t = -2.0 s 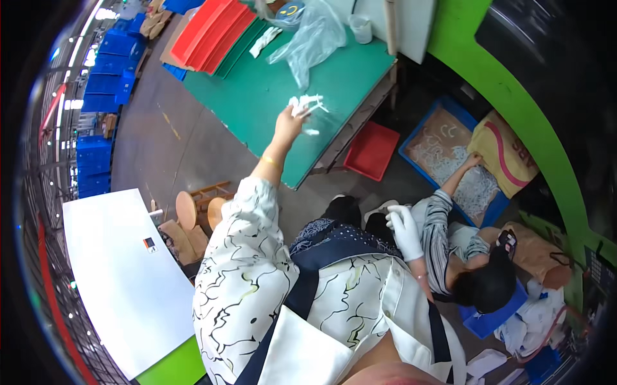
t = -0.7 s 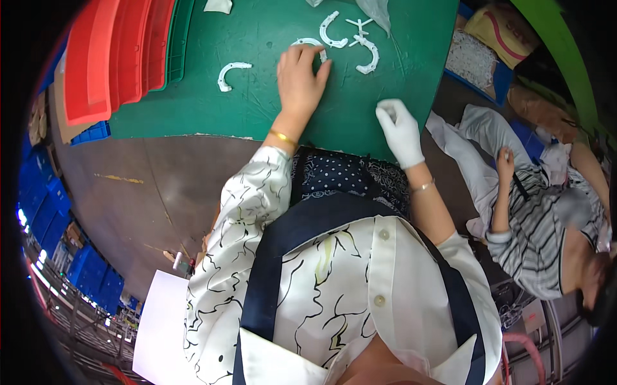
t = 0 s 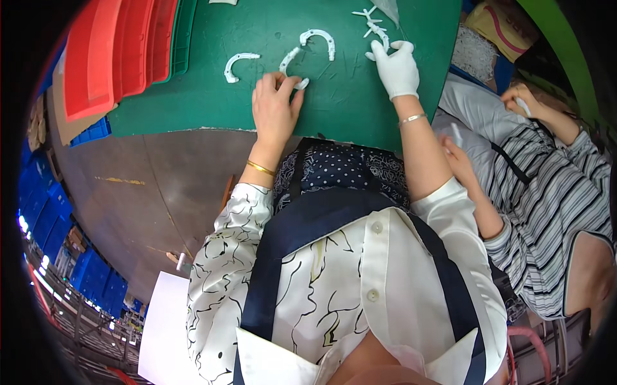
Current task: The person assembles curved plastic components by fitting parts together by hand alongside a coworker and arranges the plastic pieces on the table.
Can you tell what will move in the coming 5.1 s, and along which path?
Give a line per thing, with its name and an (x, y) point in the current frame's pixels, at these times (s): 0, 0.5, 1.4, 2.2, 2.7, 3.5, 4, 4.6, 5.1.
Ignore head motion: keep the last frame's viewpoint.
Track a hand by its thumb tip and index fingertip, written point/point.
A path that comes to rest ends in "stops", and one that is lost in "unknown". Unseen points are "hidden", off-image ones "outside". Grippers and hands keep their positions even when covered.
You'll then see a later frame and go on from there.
white curved plastic piece: (286, 69) (282, 105) (248, 105) (221, 119) (219, 120) (219, 125) (250, 111) (241, 117) (241, 117)
white curved plastic piece: (384, 42) (363, 88) (317, 97) (286, 109) (287, 113) (288, 113) (300, 104) (282, 91) (282, 91)
left hand: (299, 93)/(298, 82) (284, 103)/(271, 100) (271, 93)/(266, 87) (265, 108)/(252, 97) (263, 102)/(263, 94) (268, 105)/(269, 99) (281, 102)/(281, 101) (274, 101)/(270, 106) (251, 87)/(248, 83)
right hand: (374, 44)/(397, 48) (361, 84)/(369, 87) (333, 83)/(339, 86) (321, 89)/(324, 87) (324, 90)/(322, 83) (324, 94)/(322, 92) (321, 92)/(322, 95) (327, 89)/(328, 95) (264, 41)/(272, 40)

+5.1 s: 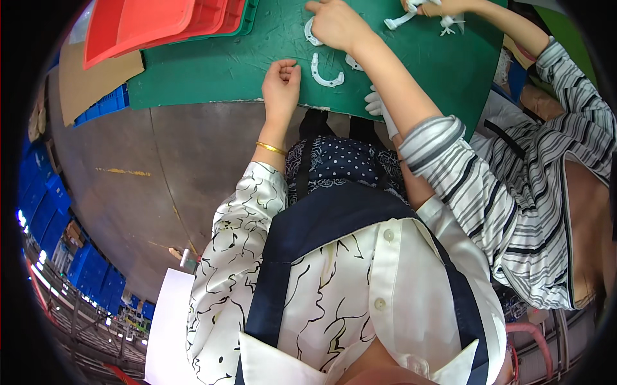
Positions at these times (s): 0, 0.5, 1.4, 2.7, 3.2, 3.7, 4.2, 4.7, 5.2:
white curved plastic piece: (309, 33) (309, 33) (309, 33) (365, 23) (360, 23) (351, 19) (346, 13) stops
white curved plastic piece: (405, 17) (405, 17) (405, 17) (405, 17) (405, 17) (385, 8) (380, 17) (391, 19) (391, 19)
white curved plastic piece: (320, 79) (320, 79) (320, 79) (320, 79) (320, 79) (320, 79) (320, 79) (330, 72) (322, 61)
white curved plastic piece: (353, 64) (353, 64) (353, 64) (353, 64) (353, 64) (353, 64) (353, 64) (365, 69) (372, 68)
left hand: (299, 66)/(295, 62) (297, 68)/(295, 65) (302, 64)/(300, 61) (363, 30)/(363, 19) (348, 30)/(349, 18) (350, 24)/(350, 17) (334, 26)/(333, 15) (338, 82)/(337, 72) (334, 72)/(338, 57)
right hand: (315, 26)/(321, 26) (319, 38)/(324, 36) (384, 64)/(380, 73) (383, 80)/(377, 91) (396, 64)/(393, 66) (380, 22)/(384, 16) (385, 33)/(391, 26) (363, 76)/(368, 68) (369, 75)/(375, 69)

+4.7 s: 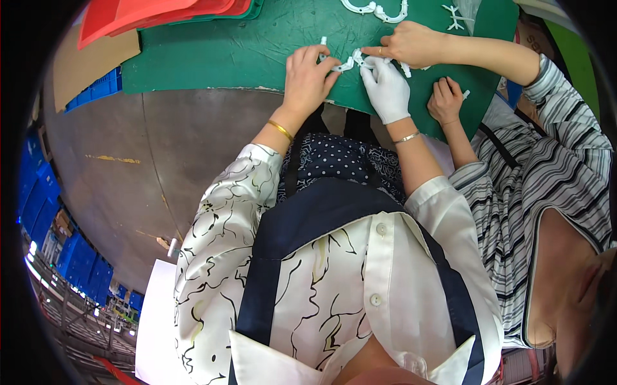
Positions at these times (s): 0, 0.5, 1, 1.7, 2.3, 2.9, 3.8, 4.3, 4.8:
white curved plastic piece: (355, 9) (355, 9) (355, 9) (359, 14) (358, 17) (356, 15) (335, 8) (331, 4) (331, 4)
left hand: (337, 75)/(337, 64) (334, 64)/(340, 50) (288, 57)/(282, 42) (356, 27)/(358, 11) (354, 14)/(349, 2) (353, 10)/(340, 7) (336, 1)/(320, 1) (329, 47)/(314, 42) (326, 44)/(314, 43)
right hand: (363, 70)/(368, 62) (369, 69)/(375, 63) (355, 80)/(357, 65) (385, 28)/(393, 22) (391, 27)/(397, 25) (385, 27)/(391, 23) (383, 33)/(392, 28) (377, 56)/(389, 65) (373, 53)/(381, 58)

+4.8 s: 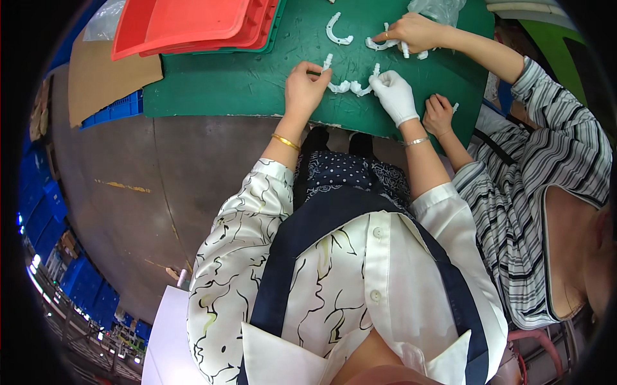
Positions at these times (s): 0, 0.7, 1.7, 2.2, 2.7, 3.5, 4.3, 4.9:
white curved plastic piece: (330, 82) (326, 93) (320, 89) (317, 83) (311, 79) (293, 83) (299, 71) (295, 63)
white curved plastic piece: (369, 87) (344, 88) (326, 100) (325, 99) (321, 108) (330, 110) (337, 70) (334, 70)
left hand: (328, 73)/(317, 74) (334, 74)/(342, 76) (327, 69)/(335, 79) (327, 69)/(330, 72) (311, 64)/(319, 62) (289, 67)/(297, 61) (306, 71)/(290, 56) (334, 46)/(329, 36)
right hand: (370, 79)/(377, 84) (344, 81)/(357, 79) (346, 95)/(349, 78) (338, 95)/(338, 94) (337, 104)/(338, 107) (351, 104)/(349, 109) (354, 73)/(349, 80) (378, 57)/(376, 61)

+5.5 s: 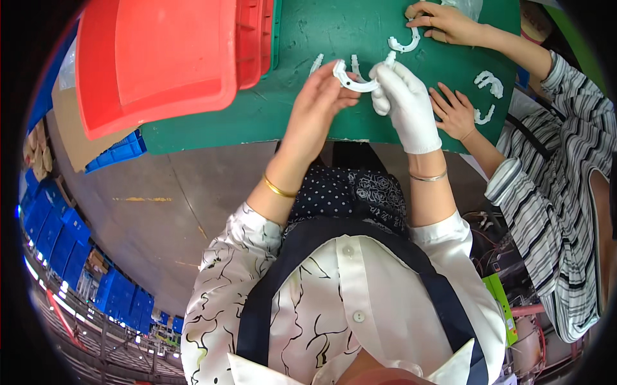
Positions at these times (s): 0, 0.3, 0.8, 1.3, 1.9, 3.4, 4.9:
white curved plastic piece: (355, 86) (369, 111) (343, 90) (310, 93) (287, 86) stops
white curved plastic piece: (410, 46) (410, 46) (410, 46) (406, 47) (373, 105) (361, 79) (367, 98)
white curved plastic piece: (316, 65) (316, 65) (316, 65) (316, 65) (316, 65) (316, 65) (385, 129)
left hand: (338, 79)/(357, 73) (357, 118)/(359, 99) (359, 105)/(360, 95) (308, 86)/(307, 81) (361, 95)/(360, 87) (295, 107)/(288, 103) (359, 123)/(360, 116)
right hand: (384, 66)/(368, 72) (381, 94)/(371, 101) (374, 111)/(370, 100) (390, 49)/(403, 41) (397, 118)/(386, 110) (348, 100)/(352, 86) (390, 115)/(379, 120)

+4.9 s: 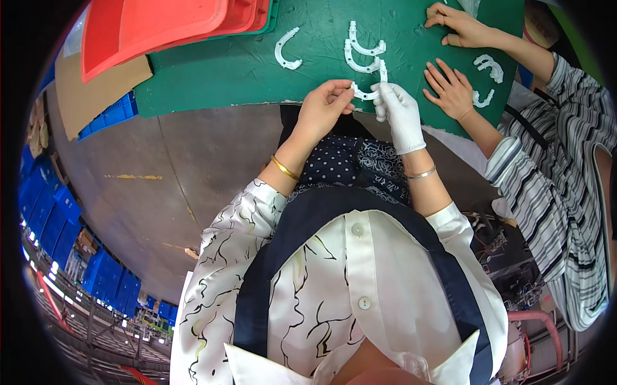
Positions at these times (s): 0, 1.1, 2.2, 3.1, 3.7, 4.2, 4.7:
white curved plastic piece: (280, 52) (280, 52) (419, 63) (446, 59) (452, 40) stops
white curved plastic piece: (376, 92) (410, 80) (451, 36) stops
left hand: (351, 90)/(352, 85) (283, 62)/(263, 60) (391, 77)/(395, 85) (293, 59)/(293, 51) stops
right hand: (383, 84)/(372, 90) (410, 73)/(409, 82) (417, 64)/(410, 65) (455, 61)/(456, 62) (385, 90)/(400, 72) stops

